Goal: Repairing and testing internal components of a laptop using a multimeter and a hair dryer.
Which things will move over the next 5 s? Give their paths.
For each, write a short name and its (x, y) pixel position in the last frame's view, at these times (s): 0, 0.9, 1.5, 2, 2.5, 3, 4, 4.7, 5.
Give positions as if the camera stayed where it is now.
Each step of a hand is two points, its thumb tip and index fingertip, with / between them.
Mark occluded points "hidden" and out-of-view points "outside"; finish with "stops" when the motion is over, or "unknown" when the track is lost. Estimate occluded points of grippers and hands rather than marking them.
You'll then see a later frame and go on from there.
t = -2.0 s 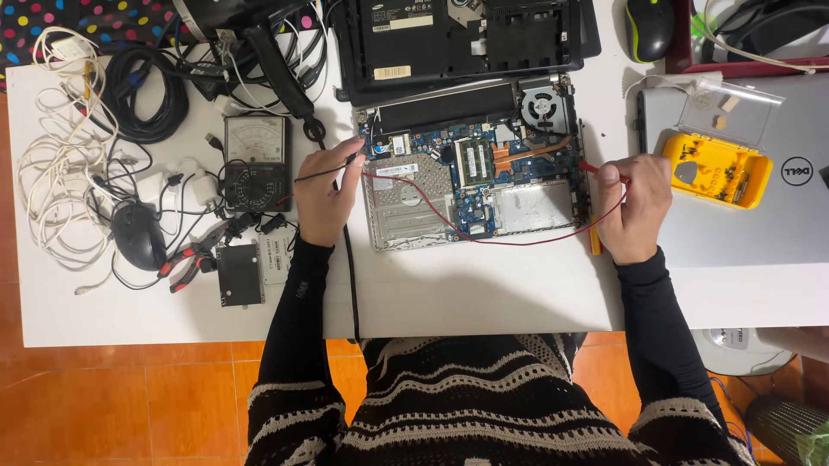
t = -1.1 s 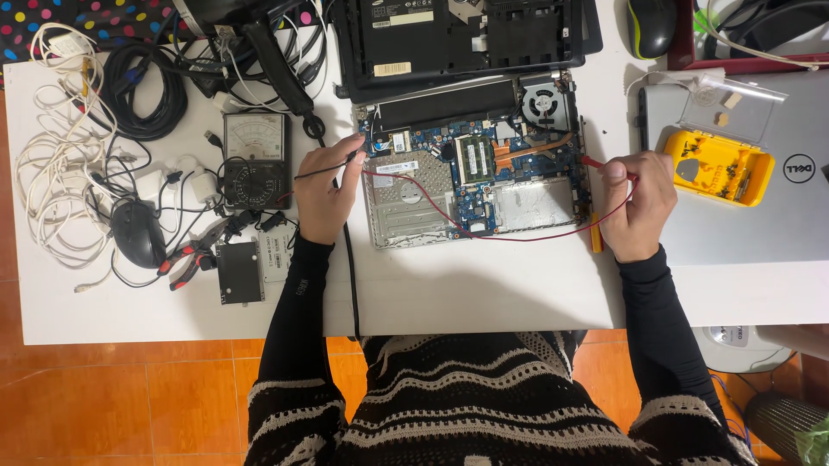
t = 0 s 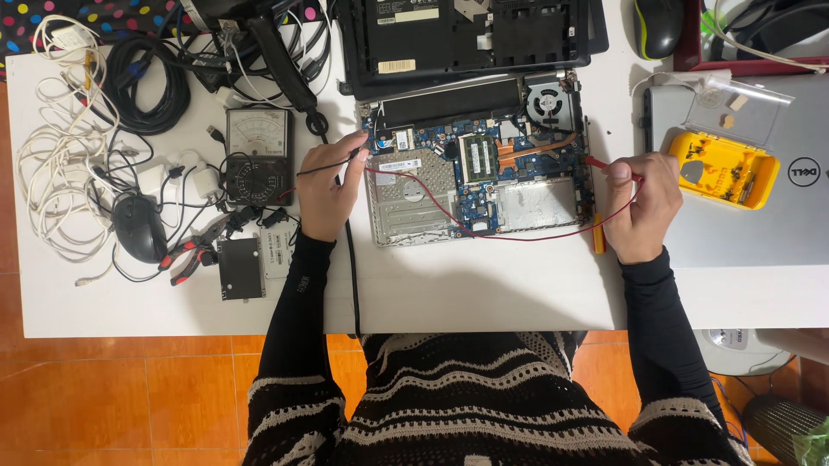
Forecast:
red multimeter probe: (609, 167) (609, 168) (608, 168) (622, 163) (622, 161) (617, 158) (619, 157) stops
right hand: (616, 160)/(616, 177) (616, 162)/(615, 178) (615, 162)/(615, 179) (641, 156)/(634, 176) (642, 154)/(633, 168) (626, 154)/(623, 166) (634, 152)/(625, 165) stops

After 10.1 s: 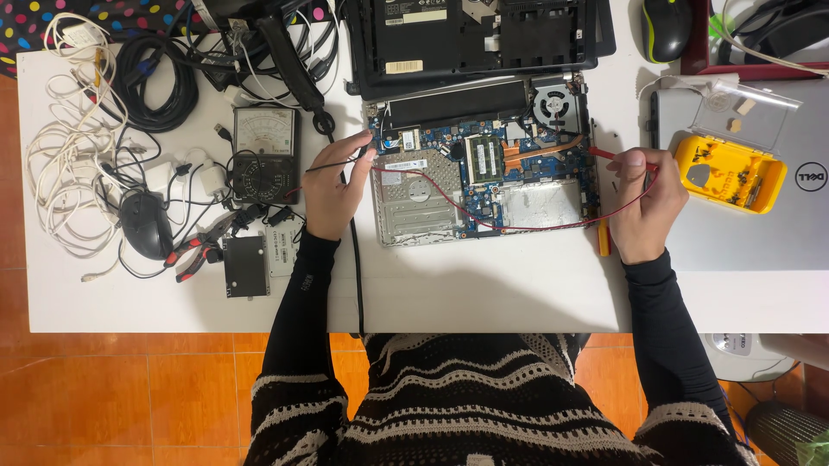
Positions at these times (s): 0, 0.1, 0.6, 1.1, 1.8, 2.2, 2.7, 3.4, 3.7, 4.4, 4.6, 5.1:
red multimeter probe: (618, 158) (618, 158) (619, 158) (620, 158) (619, 157) (632, 154) (629, 153) (587, 185) (409, 146) (269, 107) (218, 114) (213, 156)
black multimeter probe: (364, 149) (365, 149) (365, 149) (365, 149) (364, 149) (372, 149) (374, 149) (365, 146) (369, 180) (284, 159) (265, 154) (225, 145)
left hand: (372, 155)/(366, 139) (372, 155)/(366, 140) (371, 155)/(366, 139) (371, 155)/(366, 139) (370, 155)/(365, 139) (373, 152)/(370, 137) (375, 152)/(371, 138) (351, 159)/(360, 158) (390, 177)/(383, 151) (337, 203)/(330, 172) (314, 231)/(274, 212) (313, 208)/(270, 192)
right hand: (633, 151)/(626, 167) (634, 152)/(627, 167) (634, 153)/(628, 167) (634, 152)/(628, 167) (634, 152)/(629, 166) (651, 150)/(639, 159) (646, 150)/(636, 157) (587, 216)/(591, 199) (438, 176)/(424, 136) (308, 71)/(317, 76) (267, 137)/(257, 121) (286, 152)/(228, 152)

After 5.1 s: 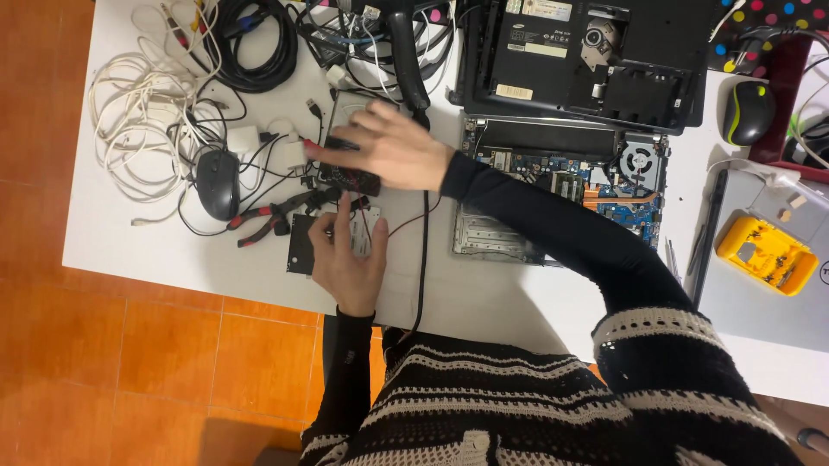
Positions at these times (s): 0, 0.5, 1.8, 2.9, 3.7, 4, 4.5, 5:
red multimeter probe: (313, 149) (337, 113) stops
black multimeter probe: (334, 142) (363, 109) stops
black hair dryer: (399, 19) outside (793, 269) (654, 269) (649, 231) (659, 230) (701, 278) (692, 283)
left hand: (383, 221)/(345, 195) (376, 232)/(360, 210) (511, 199)/(514, 149) (455, 124)/(502, 103) (502, 148)/(501, 124) (501, 144)/(498, 131) (542, 226)/(542, 160) (545, 247)/(555, 186)
right hand: (364, 154)/(313, 142) (374, 38)/outside (725, 290)/(743, 282) (619, 302)/(618, 279) (610, 259)/(619, 250) (615, 257)/(625, 246) (653, 300)/(665, 290) (645, 306)/(657, 286)

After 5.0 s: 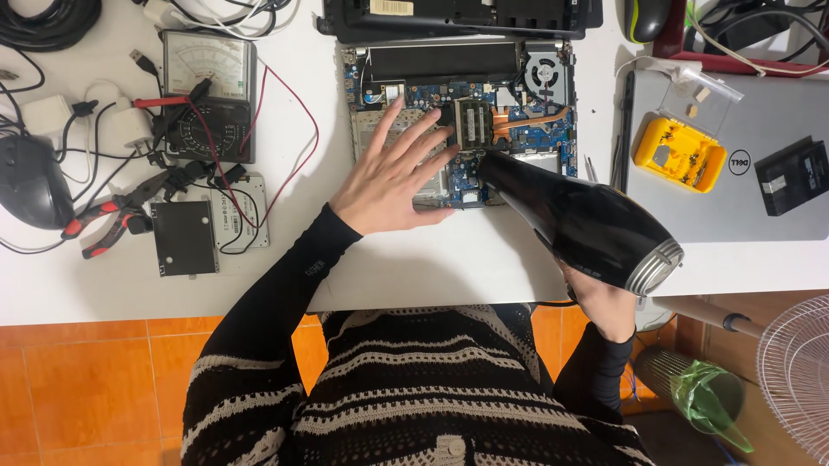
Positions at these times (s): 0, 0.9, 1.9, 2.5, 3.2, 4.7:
black hair dryer: (593, 229) (582, 226) (632, 185) (643, 139) (533, 56) (558, 171)
left hand: (453, 216)/(453, 148) (449, 216)/(452, 147) (452, 213)/(457, 144) (335, 86)/(271, 19) (327, 80)/(310, 23) (313, 78)/(321, 32)
right hand: (556, 258)/(565, 236) (552, 258)/(561, 236) (595, 217)/(609, 197) (597, 175)/(601, 175) (508, 117)/(514, 122) (538, 218)/(544, 185)

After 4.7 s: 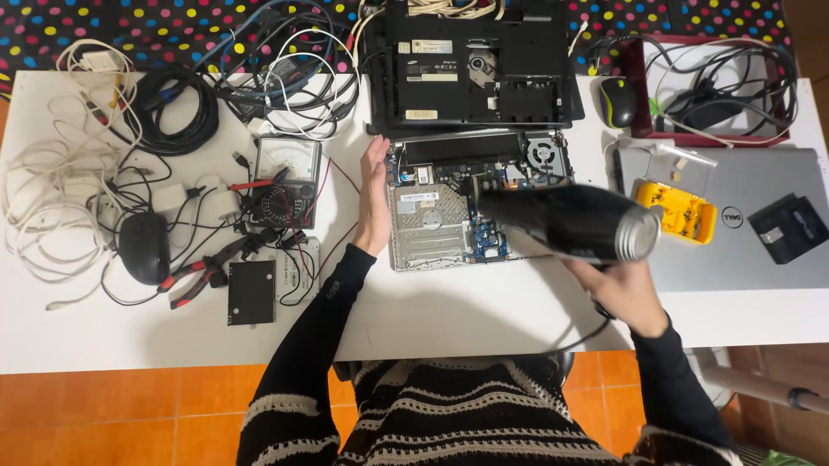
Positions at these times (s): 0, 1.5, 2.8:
black hair dryer: (576, 221) (668, 172) (673, 262)
right hand: (567, 263)/(567, 234) (632, 207)/(640, 197) (649, 292)/(664, 259)

